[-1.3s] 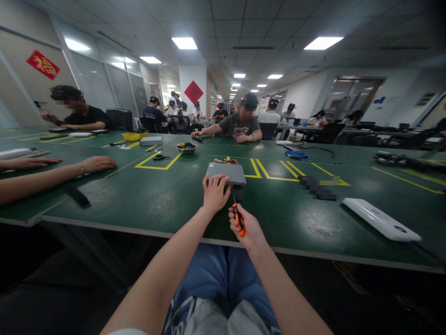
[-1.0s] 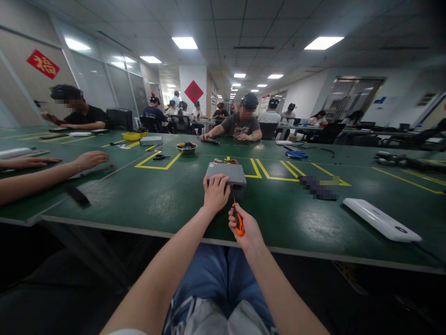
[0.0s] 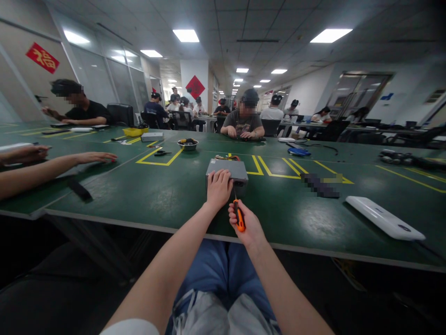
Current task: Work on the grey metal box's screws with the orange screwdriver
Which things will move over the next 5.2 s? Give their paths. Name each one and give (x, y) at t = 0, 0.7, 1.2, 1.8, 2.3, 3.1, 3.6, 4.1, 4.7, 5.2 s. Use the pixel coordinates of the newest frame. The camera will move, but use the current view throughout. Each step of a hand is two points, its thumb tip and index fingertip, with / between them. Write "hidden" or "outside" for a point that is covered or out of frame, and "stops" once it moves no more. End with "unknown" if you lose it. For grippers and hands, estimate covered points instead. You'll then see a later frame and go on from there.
orange and black screwdriver: (239, 215) (238, 216) (237, 216) (237, 217) (237, 216) (252, 217) stops
left hand: (232, 181)/(232, 176) (232, 182)/(233, 176) (231, 181)/(232, 176) (232, 182)/(232, 176) (232, 182)/(232, 175) (232, 182)/(232, 176) (232, 182)/(232, 176) (230, 181)/(232, 175) (230, 180)/(233, 175) (247, 200)/(252, 197)
right hand: (236, 200)/(234, 205) (236, 200)/(234, 204) (233, 200)/(234, 205) (235, 202)/(234, 205) (236, 202)/(233, 205) (249, 205)/(245, 207) (246, 203)/(248, 207) (245, 204)/(245, 206) stops

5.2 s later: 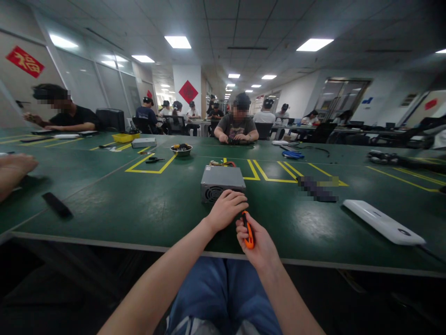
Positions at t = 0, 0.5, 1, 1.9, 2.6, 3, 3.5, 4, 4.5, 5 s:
orange and black screwdriver: (247, 229) (253, 219) (252, 225) (245, 229) (239, 227) (240, 223) (238, 224) stops
left hand: (244, 210)/(250, 207) (246, 206)/(255, 200) (226, 188)/(232, 182) (227, 191)/(227, 183) stops
right hand: (246, 215)/(243, 217) (256, 236)/(249, 231) (252, 236)/(245, 231) (244, 231)/(240, 231) (238, 236)/(234, 228) (237, 230)/(232, 228) (237, 242)/(235, 230) (238, 244)/(233, 231) stops

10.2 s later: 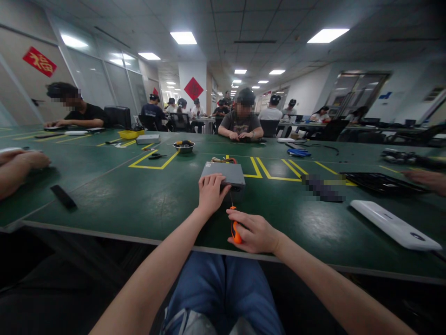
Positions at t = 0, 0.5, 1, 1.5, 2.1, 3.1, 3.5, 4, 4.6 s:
orange and black screwdriver: (236, 224) (237, 224) (255, 219) (255, 222) (249, 224) (250, 225) (252, 223) stops
right hand: (233, 241)/(233, 233) (231, 242)/(236, 231) (252, 230)/(248, 223) (253, 231)/(248, 225) (250, 239)/(246, 232) (249, 242)/(248, 233) (252, 243)/(246, 230) (252, 244)/(246, 228) (254, 243)/(249, 226)

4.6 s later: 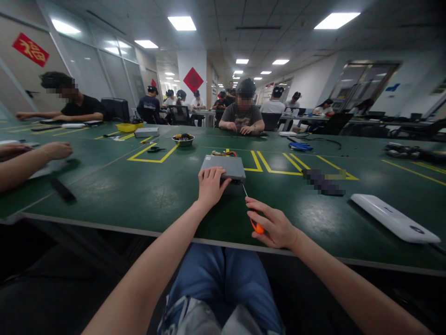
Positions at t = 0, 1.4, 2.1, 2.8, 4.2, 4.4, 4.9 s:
orange and black screwdriver: (254, 215) (255, 215) (241, 214) (242, 212) (235, 210) (243, 211) (246, 208)
left hand: (228, 180)/(226, 173) (225, 178)/(226, 173) (226, 181)/(226, 173) (226, 181)/(225, 173) (226, 189)/(235, 172) stops
right hand: (254, 235)/(249, 219) (251, 231)/(250, 220) (239, 224)/(237, 219) (240, 219)/(237, 213) (230, 218)/(229, 213) (235, 216)/(234, 216) (241, 212)/(241, 213)

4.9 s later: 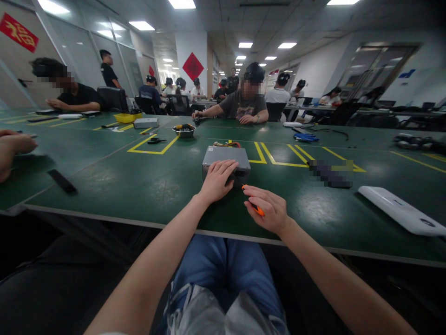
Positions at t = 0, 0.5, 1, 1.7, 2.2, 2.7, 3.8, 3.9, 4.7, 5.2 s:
orange and black screwdriver: (252, 200) (251, 199) (251, 200) (242, 205) (241, 198) (243, 202) stops
right hand: (246, 204)/(247, 205) (245, 204)/(246, 203) (245, 204)/(246, 204) (236, 217)/(236, 204) (240, 212)/(228, 209) (236, 213)/(240, 212) (236, 221)/(238, 209) (240, 222)/(235, 205) (238, 220)/(240, 205) (238, 222)/(240, 206)

